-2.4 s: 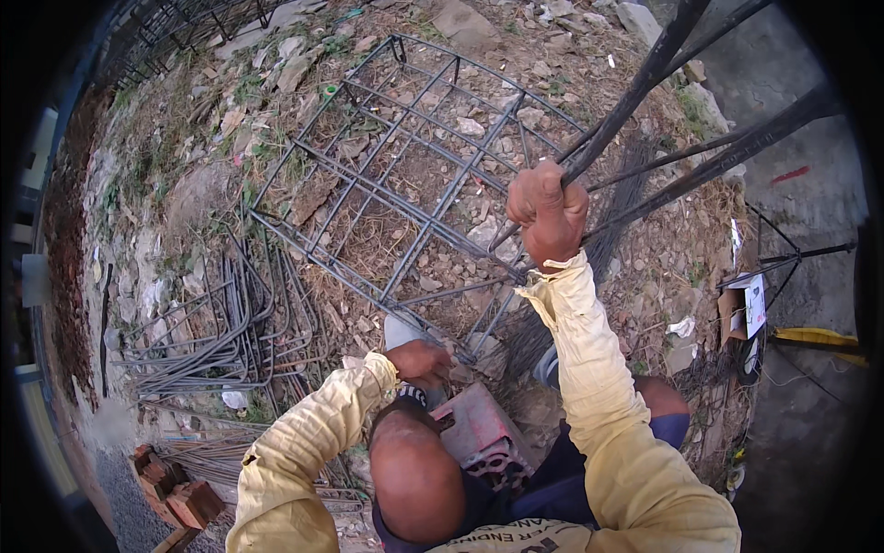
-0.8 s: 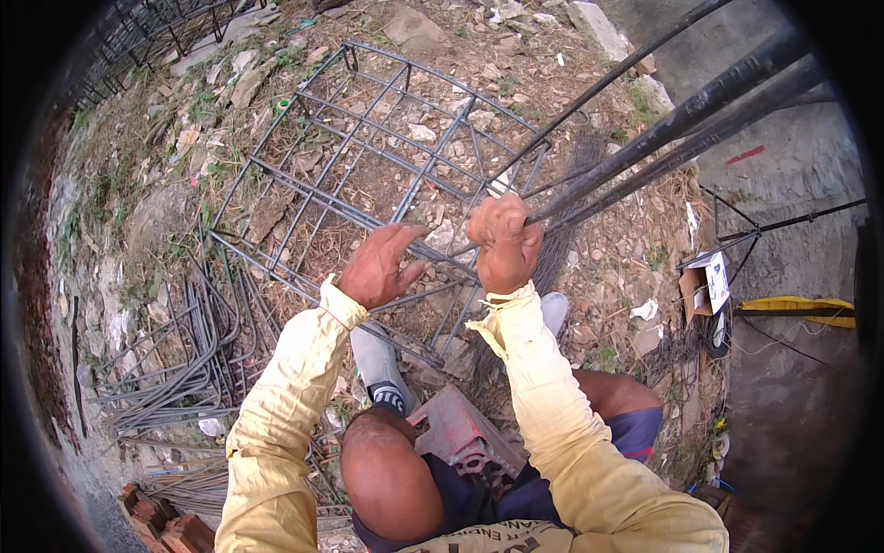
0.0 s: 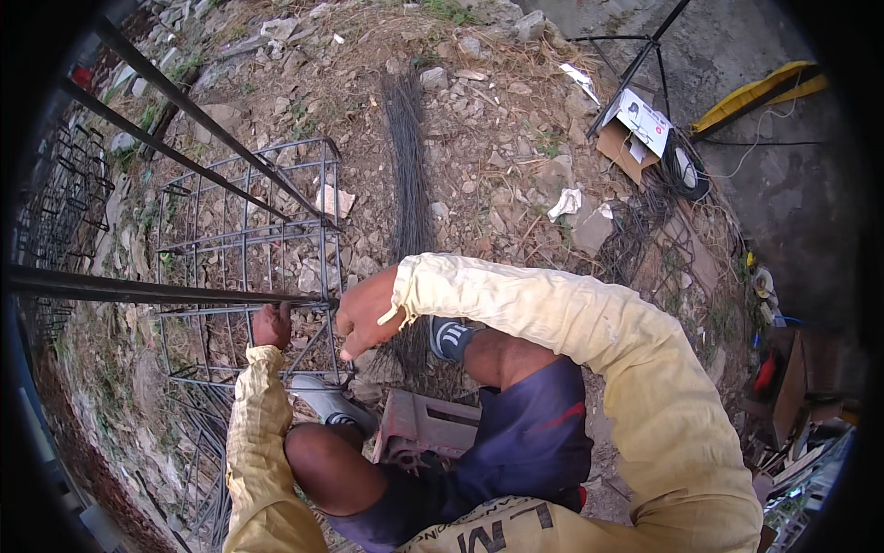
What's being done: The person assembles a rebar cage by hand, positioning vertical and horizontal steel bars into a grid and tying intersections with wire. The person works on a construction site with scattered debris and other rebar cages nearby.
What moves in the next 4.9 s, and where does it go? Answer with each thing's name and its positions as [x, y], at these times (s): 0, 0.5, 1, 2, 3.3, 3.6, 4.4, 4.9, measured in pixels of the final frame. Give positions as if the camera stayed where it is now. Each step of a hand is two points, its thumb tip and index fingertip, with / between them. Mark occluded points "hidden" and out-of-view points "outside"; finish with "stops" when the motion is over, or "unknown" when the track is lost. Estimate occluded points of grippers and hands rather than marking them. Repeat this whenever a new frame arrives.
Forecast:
long steel rebar rod: [166, 293] [192, 310] [179, 312] [138, 305] [136, 256] [134, 280] [142, 294] [144, 309]
short piece of tie wire: hidden hidden hidden [477, 252] [359, 309] [334, 334] hidden hidden
left hand: [290, 299]/[287, 299] [293, 295]/[292, 294] [293, 296]/[291, 295] [290, 300]/[290, 297] [304, 292]/[300, 285] stops
right hand: [355, 349]/[371, 327] [508, 288]/[512, 290] [496, 298]/[499, 298] [477, 248]/[479, 254] [355, 300]/[358, 307] [336, 347]/[340, 330] [324, 321]/[326, 298] [322, 326]/[329, 318]

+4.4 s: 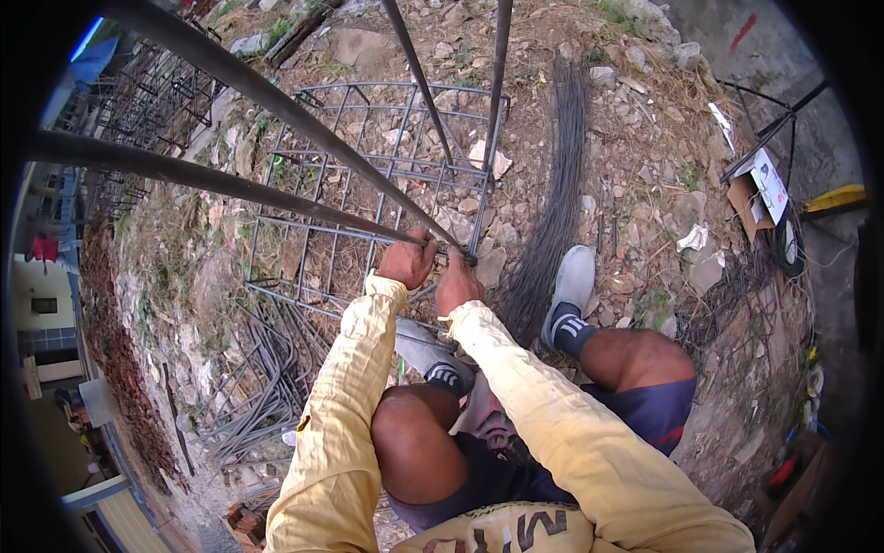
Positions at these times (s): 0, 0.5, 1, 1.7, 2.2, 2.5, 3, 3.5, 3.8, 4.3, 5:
long steel rebar rod: [249, 191] [245, 207] [251, 237] [279, 249] [293, 242] [262, 234] [254, 230] [252, 220] [254, 215] [255, 206] [251, 202]
right hand: [449, 278]/[456, 256] [437, 283]/[444, 277] [432, 248]/[425, 237] [428, 261]/[427, 255] [431, 268]/[431, 262] [434, 259]/[435, 253] [435, 258]/[435, 251] [431, 254]/[430, 246] [429, 257]/[427, 247] [428, 285]/[430, 269] [434, 272]/[433, 261]

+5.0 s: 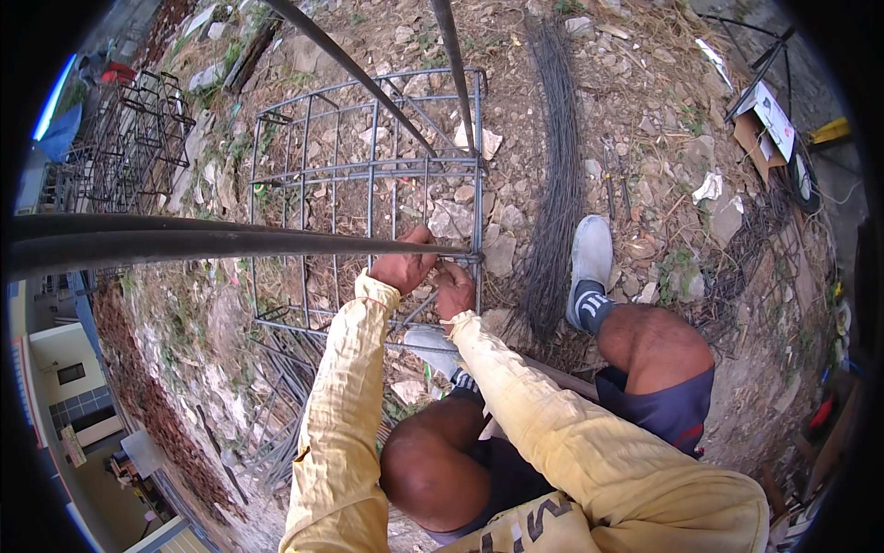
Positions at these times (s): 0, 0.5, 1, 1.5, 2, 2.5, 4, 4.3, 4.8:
long steel rebar rod: [235, 245] [228, 242] [224, 236] [217, 207] [222, 183] [207, 172] [213, 203] stops
short piece of tie wire: [438, 271] [436, 274] hidden hidden hidden [427, 253] [438, 276] [430, 278] [431, 274]
left hand: [432, 260]/[430, 254] [433, 250]/[427, 245] [432, 258]/[429, 243] [432, 256]/[431, 238] [435, 253]/[429, 237] [428, 254]/[420, 232] [435, 254]/[437, 261] [433, 255]/[439, 260] [425, 262]/[444, 265]
right hand: [443, 271]/[440, 258] [436, 279]/[439, 274] [444, 254]/[444, 245] [444, 244]/[443, 241] [443, 260]/[444, 242] [442, 257]/[432, 238] [443, 292]/[439, 277] [428, 291]/[426, 279] [432, 272]/[427, 268]

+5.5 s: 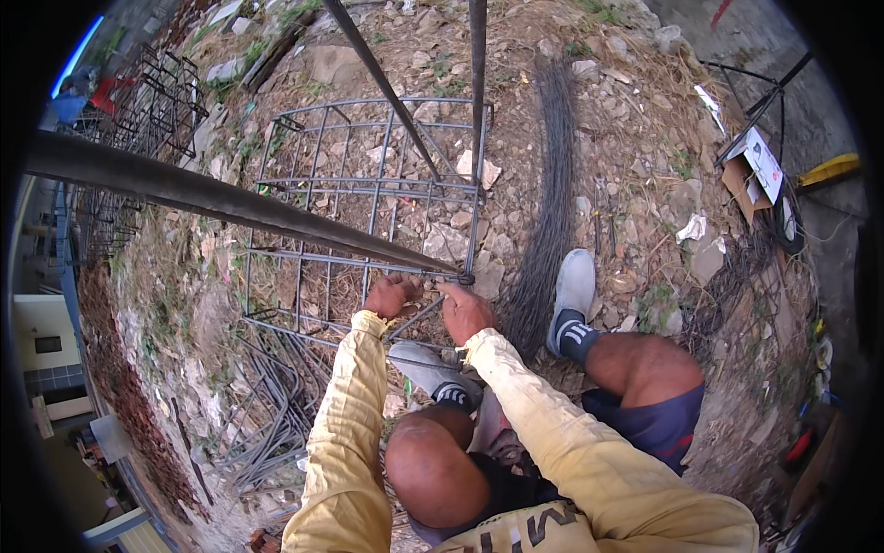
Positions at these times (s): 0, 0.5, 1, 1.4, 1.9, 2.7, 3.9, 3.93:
long steel rebar rod: [249, 217] [249, 217] [249, 217] [260, 313] [233, 227] [355, 177] stops
steel wire pliers: [597, 231] [597, 231] [597, 231] [600, 228] [624, 212] [448, 333] [435, 317] [438, 317]
left hand: [418, 281]/[420, 284] [413, 276]/[422, 279] [415, 285]/[404, 294] [424, 290]/[409, 277] [385, 263]/[384, 243] [390, 336]/[381, 310] [403, 352]/[408, 341] [406, 352]/[411, 341]
right hand: [451, 299]/[444, 288] [431, 310]/[420, 293] [545, 278]/[536, 282] [593, 239]/[604, 229] [611, 210]/[618, 214] [442, 359]/[447, 351] [434, 333]/[438, 329] [436, 333]/[440, 329]

